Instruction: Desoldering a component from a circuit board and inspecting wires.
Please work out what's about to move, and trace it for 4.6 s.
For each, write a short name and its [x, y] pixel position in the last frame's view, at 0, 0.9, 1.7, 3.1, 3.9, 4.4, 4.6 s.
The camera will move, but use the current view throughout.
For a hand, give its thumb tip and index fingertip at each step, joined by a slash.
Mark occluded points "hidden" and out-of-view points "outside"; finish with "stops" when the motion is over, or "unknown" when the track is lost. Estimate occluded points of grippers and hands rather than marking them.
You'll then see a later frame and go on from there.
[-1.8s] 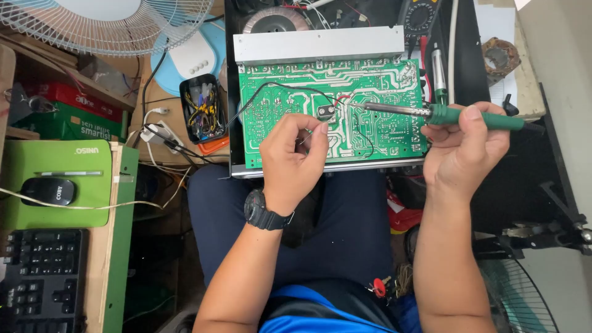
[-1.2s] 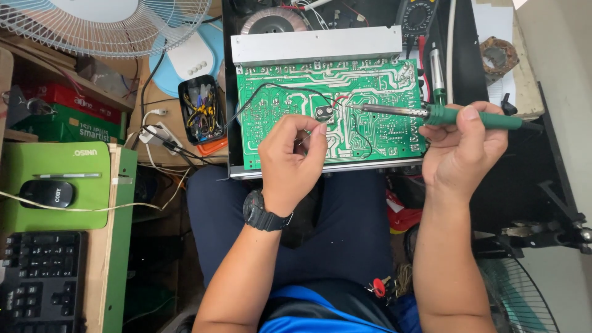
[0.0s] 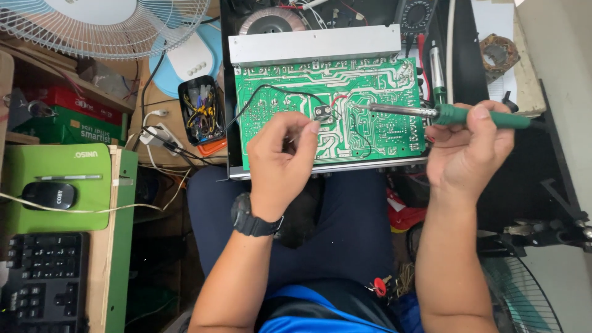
green-handled soldering iron: [446, 115] [436, 99] [462, 96] [456, 107] [430, 97] [420, 104] [416, 104]
coiled silver solder wire: [291, 142] [309, 145] [298, 146] [272, 163] [284, 144] stops
left hand: [313, 127]/[311, 131] [321, 134]/[317, 140] [316, 134]/[312, 142] [290, 149]/[287, 156] [299, 130]/[292, 141] stops
right hand: [478, 109]/[477, 110] [462, 86]/[465, 91] [491, 89]/[490, 85] [485, 97]/[482, 98] [465, 84]/[461, 88] [455, 89]/[452, 93] [451, 88]/[448, 93]

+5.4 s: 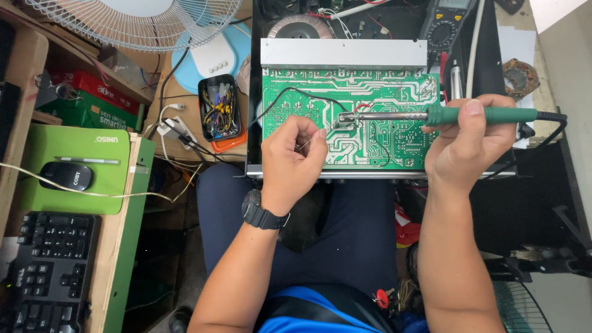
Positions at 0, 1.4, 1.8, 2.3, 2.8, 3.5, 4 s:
green-handled soldering iron: [437, 116] [436, 116] [442, 114] [507, 120] [466, 124] [455, 125] [453, 126]
left hand: [321, 133]/[314, 144] [323, 132]/[317, 143] [311, 131]/[309, 138] [314, 133]/[310, 141] [328, 136]/[324, 143] [329, 132]/[326, 142] [335, 134]/[328, 145]
right hand: [473, 102]/[470, 107] [473, 102]/[467, 108] [481, 103]/[476, 104] [562, 122]/[542, 125] [505, 115]/[496, 119] [495, 117]/[485, 119] [494, 117]/[484, 120]

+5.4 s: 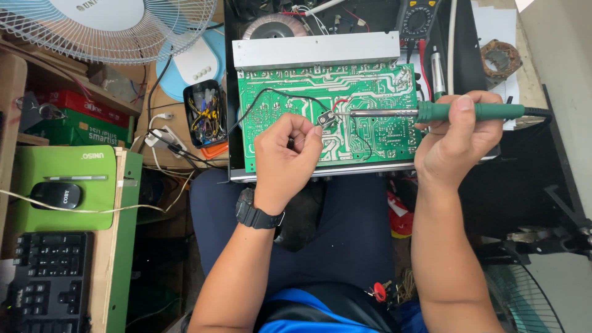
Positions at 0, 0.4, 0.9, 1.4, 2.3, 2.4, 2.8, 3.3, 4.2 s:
green-handled soldering iron: [428, 112] [428, 112] [427, 112] [444, 108] [451, 102] [451, 103] [450, 103] [473, 99] outside
coiled silver solder wire: [294, 142] [286, 142] [285, 142] [284, 141] [292, 103] [293, 99] [296, 83] stops
black insulated wire: [266, 90] [266, 90] [266, 90] [266, 90] [266, 90] [266, 90] [295, 95] [283, 60] [265, 86]
left hand: [316, 130]/[311, 141] [308, 127]/[305, 136] [308, 127]/[305, 137] [306, 125]/[303, 135] [306, 81]/[319, 61] [291, 80]/[309, 56] [284, 91]/[281, 98] [269, 72]/[271, 75] [255, 98]/[262, 93]
right hand: [464, 98]/[459, 102] [464, 99]/[458, 102] [462, 99]/[458, 102] [481, 98]/[469, 104] [492, 96]/[473, 99] [491, 97]/[471, 98] [488, 96]/[478, 99] [514, 94]/[500, 99] [579, 58]/outside

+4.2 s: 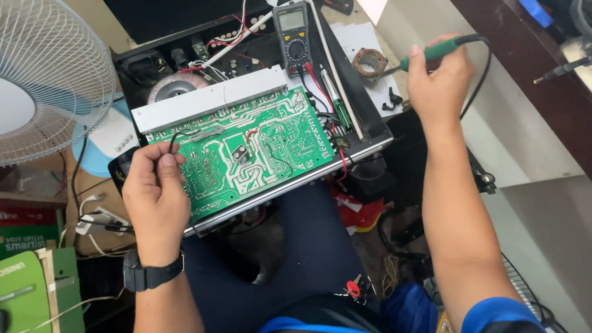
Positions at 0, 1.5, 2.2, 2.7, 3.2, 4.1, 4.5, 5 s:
green-handled soldering iron: [421, 58] [386, 64] stops
black insulated wire: [172, 143] [212, 250] [161, 236] [187, 208] [174, 205] [171, 213] [157, 212] [160, 211]
left hand: [166, 157]/[173, 150] [196, 249]/[202, 242] [202, 254]/[202, 242] [217, 230]/[220, 220] [208, 216]/[210, 209] [199, 209]/[199, 207] [159, 204]/[171, 202] [150, 202]/[159, 203]
right hand: [417, 49]/[430, 50] [251, 244]/[238, 249] [222, 258]/[212, 261] [238, 223]/[234, 223] [251, 199]/[243, 198] [220, 225]/[216, 222] [224, 222]/[221, 225] [235, 216]/[229, 215]

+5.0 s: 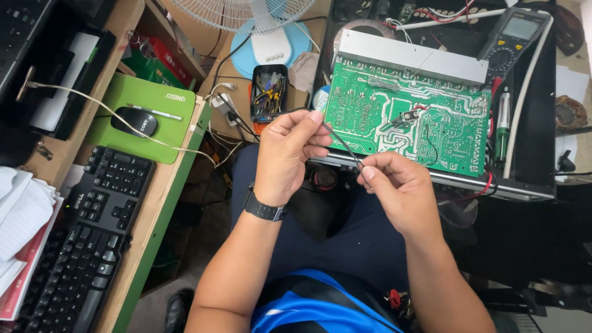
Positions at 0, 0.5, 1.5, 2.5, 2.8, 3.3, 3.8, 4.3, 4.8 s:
black insulated wire: [324, 125] [318, 124] [311, 128] [381, 175] [366, 198] [370, 184] [383, 138] [363, 111] [362, 113]
left hand: [317, 114]/[317, 119] [303, 109]/[314, 116] [296, 113]/[294, 112] [376, 168]/[385, 161] [383, 154]/[386, 156] [388, 156]/[383, 149] [382, 138]/[386, 136] [370, 117]/[362, 127] [368, 117]/[362, 126]
right hand: [366, 169]/[362, 165] [355, 170]/[356, 165] [379, 179]/[381, 175] [389, 179]/[391, 172] [395, 167]/[403, 163] [400, 155]/[407, 152] [456, 137]/[443, 141] outside outside

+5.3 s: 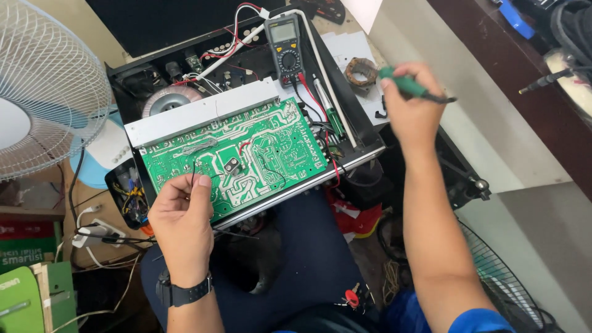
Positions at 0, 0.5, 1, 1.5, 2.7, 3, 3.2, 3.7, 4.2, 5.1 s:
green-handled soldering iron: [396, 80] [394, 96] [385, 115] [322, 139] [323, 140] [320, 139] [317, 139] [308, 137] [306, 124] [301, 128]
black insulated wire: [192, 179] [195, 181] [186, 186] [197, 189] [198, 176] [198, 177] [199, 175] [203, 172] [198, 171] [202, 175]
left hand: [201, 179]/[203, 184] [207, 181]/[208, 184] [200, 176]/[201, 180] [208, 178]/[209, 178] [214, 164]/[211, 168] [213, 162]/[214, 163] [215, 161]/[215, 161] [222, 159]/[220, 161] [219, 157]/[220, 157] [222, 161]/[220, 163]
right hand: [386, 80]/[391, 75] [381, 85]/[386, 100] [403, 109]/[402, 108] [336, 144]/[343, 127] [341, 131]/[349, 125] [338, 129]/[347, 121] [336, 128]/[345, 119] [326, 124]/[336, 114] [322, 102]/[328, 90] [317, 107]/[325, 97]

